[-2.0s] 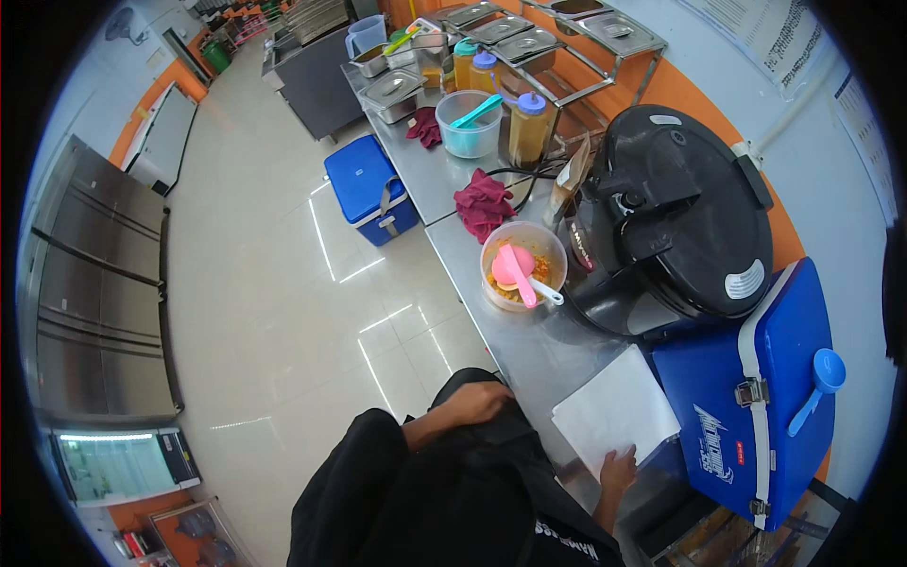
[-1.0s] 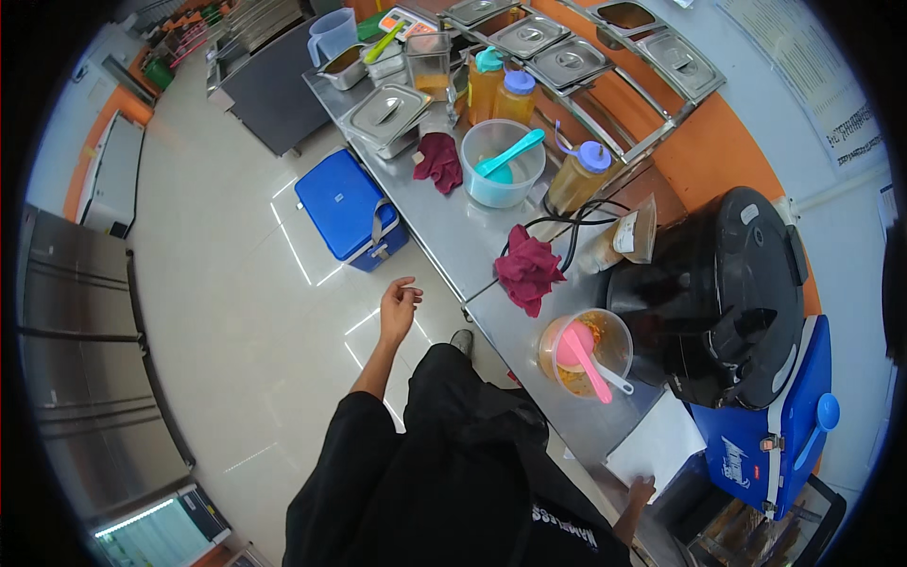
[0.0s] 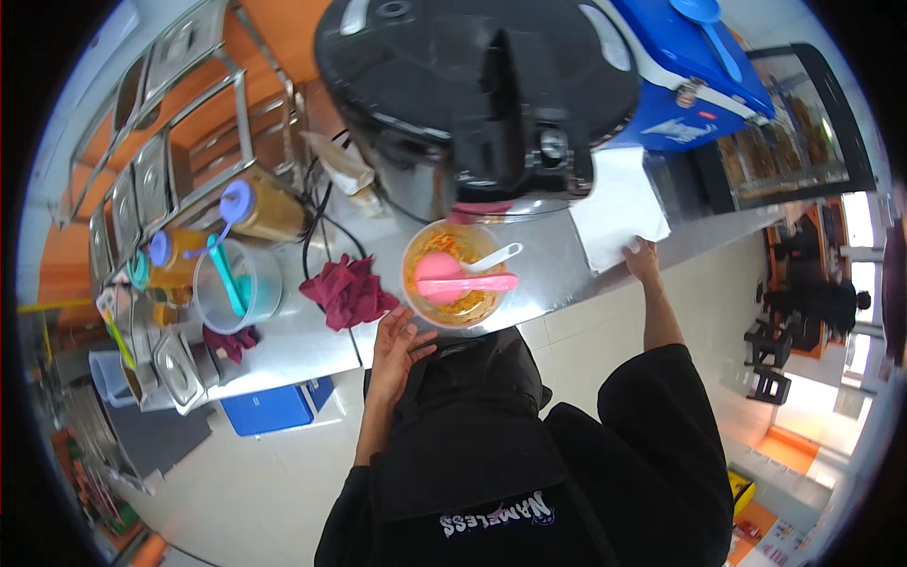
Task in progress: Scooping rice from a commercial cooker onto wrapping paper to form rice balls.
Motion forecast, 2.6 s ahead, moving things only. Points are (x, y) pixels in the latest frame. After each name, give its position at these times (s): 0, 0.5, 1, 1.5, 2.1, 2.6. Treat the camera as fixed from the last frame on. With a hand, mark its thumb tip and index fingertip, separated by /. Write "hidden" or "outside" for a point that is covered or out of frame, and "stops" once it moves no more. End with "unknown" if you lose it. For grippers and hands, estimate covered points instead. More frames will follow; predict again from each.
clear plastic tub of orange food with spoons: (453, 274) (465, 274) (538, 296) (713, 229) stops
stack of white wrapping papers: (618, 207) (618, 207) (618, 207) (618, 207) (618, 214) (663, 205)
white wrapping paper sheet: (618, 207) (618, 207) (618, 207) (618, 207) (618, 214) (663, 205)
left hand: (408, 324)/(404, 307) (401, 301)/(389, 285) (479, 337)/(454, 319) (689, 231)/(674, 213) (697, 237)/(685, 219) (611, 275)/(608, 263)
right hand: (622, 249)/(639, 237) (614, 249)/(621, 244) (615, 264)/(623, 250) (618, 271)/(623, 259) (617, 280)/(618, 258) (668, 263)/(663, 255)

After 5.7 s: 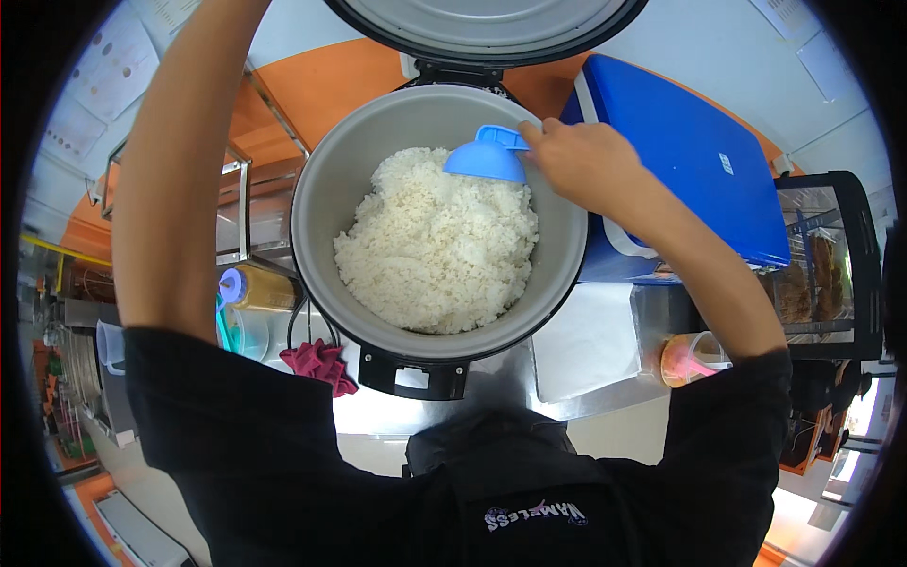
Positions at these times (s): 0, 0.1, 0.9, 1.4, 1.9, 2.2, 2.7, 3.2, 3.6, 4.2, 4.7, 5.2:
blue rice scoop: (486, 157) (504, 161) outside outside (488, 127) (477, 211) (454, 277) (442, 297) (449, 302) (427, 255) (633, 279) (597, 326)
round rice cooker lid: hidden (508, 26) outside outside (432, 48) stops
right hand: (546, 156)/(546, 141) (538, 158)/(540, 145) outside outside (554, 128)/(541, 92) (514, 202)/(503, 178) (491, 268)/(505, 258) (472, 284)/(486, 279) (479, 287)/(491, 282) (459, 239)/(486, 249) (664, 299)/(644, 306) (605, 347)/(617, 325)

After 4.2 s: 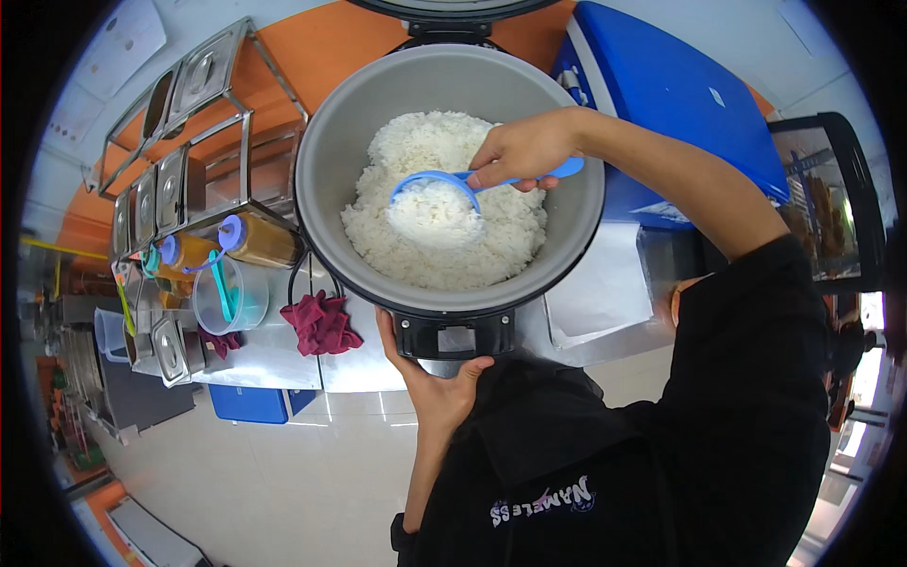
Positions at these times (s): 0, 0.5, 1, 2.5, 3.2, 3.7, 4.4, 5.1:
blue rice scoop: (437, 206) (639, 223) (596, 282) (588, 289) (594, 308) (597, 290) stops
left hand: (496, 361)/(379, 315) (547, 345)/(535, 320) (567, 331)/(557, 292) unknown
right hand: (470, 187)/(497, 199) (679, 246)/(658, 254) (612, 303)/(622, 281) (582, 307)/(605, 284) (593, 331)/(608, 295) (602, 316)/(604, 280) (600, 295)/(604, 263) (597, 305)/(605, 269)

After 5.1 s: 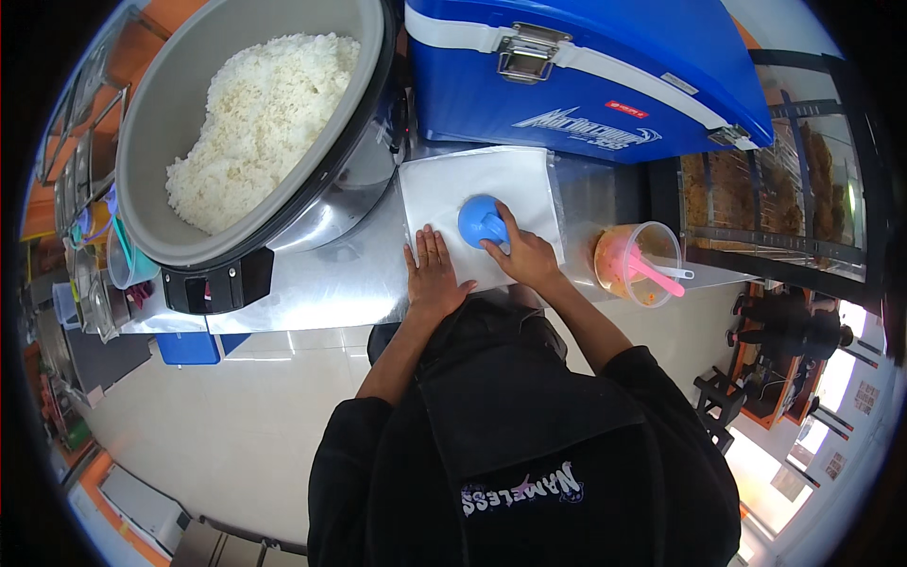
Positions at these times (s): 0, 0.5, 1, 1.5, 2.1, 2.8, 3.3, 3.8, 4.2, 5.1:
blue rice scoop: (483, 223) (478, 226) (481, 226) (479, 223) (486, 219) (491, 221) (503, 222) (493, 228) stops
right hand: (485, 247)/(502, 203) (478, 254)/(502, 210) (476, 255)/(501, 214) (475, 251)/(503, 209) (483, 240)/(504, 196) (488, 248)/(513, 204) (499, 244)/(530, 203) (492, 253)/(521, 214) (489, 257)/(520, 219) (488, 259)/(519, 221)

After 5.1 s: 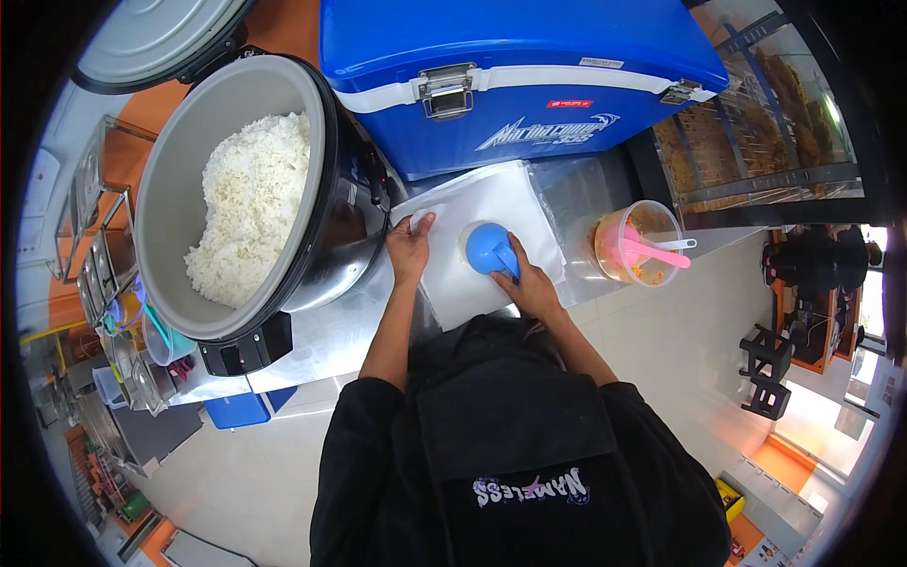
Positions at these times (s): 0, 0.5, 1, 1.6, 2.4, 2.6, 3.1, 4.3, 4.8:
blue rice scoop: (489, 249) (480, 242) (518, 230) (534, 231) (563, 241) (561, 243) (529, 241) (554, 229) (554, 225)
white wrapping paper sheet: (479, 248) (479, 252) (505, 258) (468, 250) (459, 253) (447, 263) (416, 297) (445, 262) (374, 323)
left hand: (432, 215)/(426, 212) (455, 239)/(446, 241) (471, 225)/(488, 225) (431, 243)/(442, 240) (412, 278)/(410, 269) (399, 293)/(397, 283) (379, 317)/(380, 313) (385, 295)/(389, 290) (319, 350)/(317, 340)
right hand: (495, 276)/(516, 234) (490, 262)/(505, 227) (538, 233)/(522, 245) (556, 242)/(534, 248) (581, 255)/(561, 263) (581, 257)/(561, 266) (555, 249)/(530, 261) (573, 243)/(537, 233) (576, 239)/(538, 230)

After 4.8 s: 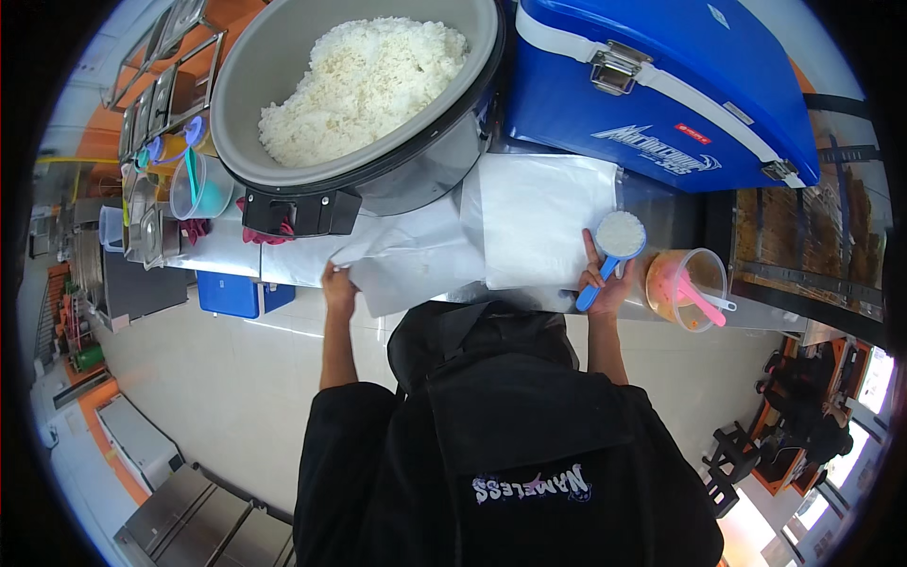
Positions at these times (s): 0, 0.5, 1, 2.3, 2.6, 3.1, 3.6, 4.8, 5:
blue rice scoop: (619, 237) (616, 237) (622, 253) (634, 252) (636, 253) (606, 217) (603, 219) (596, 210) (579, 216)
white wrapping paper sheet: (411, 258) (327, 258) (343, 256) stops
left hand: (346, 263)/(347, 253) (344, 230)/(337, 221) (484, 252)/(469, 241) (499, 248)/(486, 235) (503, 243)/(492, 227) (505, 247)/(476, 220) (512, 243)/(493, 258) (508, 238)/(481, 221) (508, 237)/(482, 209)
right hand: (634, 257)/(602, 234) (632, 257)/(600, 235) (640, 279)/(610, 252) (650, 270)/(621, 250) (653, 270)/(624, 250) (631, 232)/(599, 218) (624, 235)/(595, 223) (619, 225)/(591, 215) (579, 232)/(590, 212)

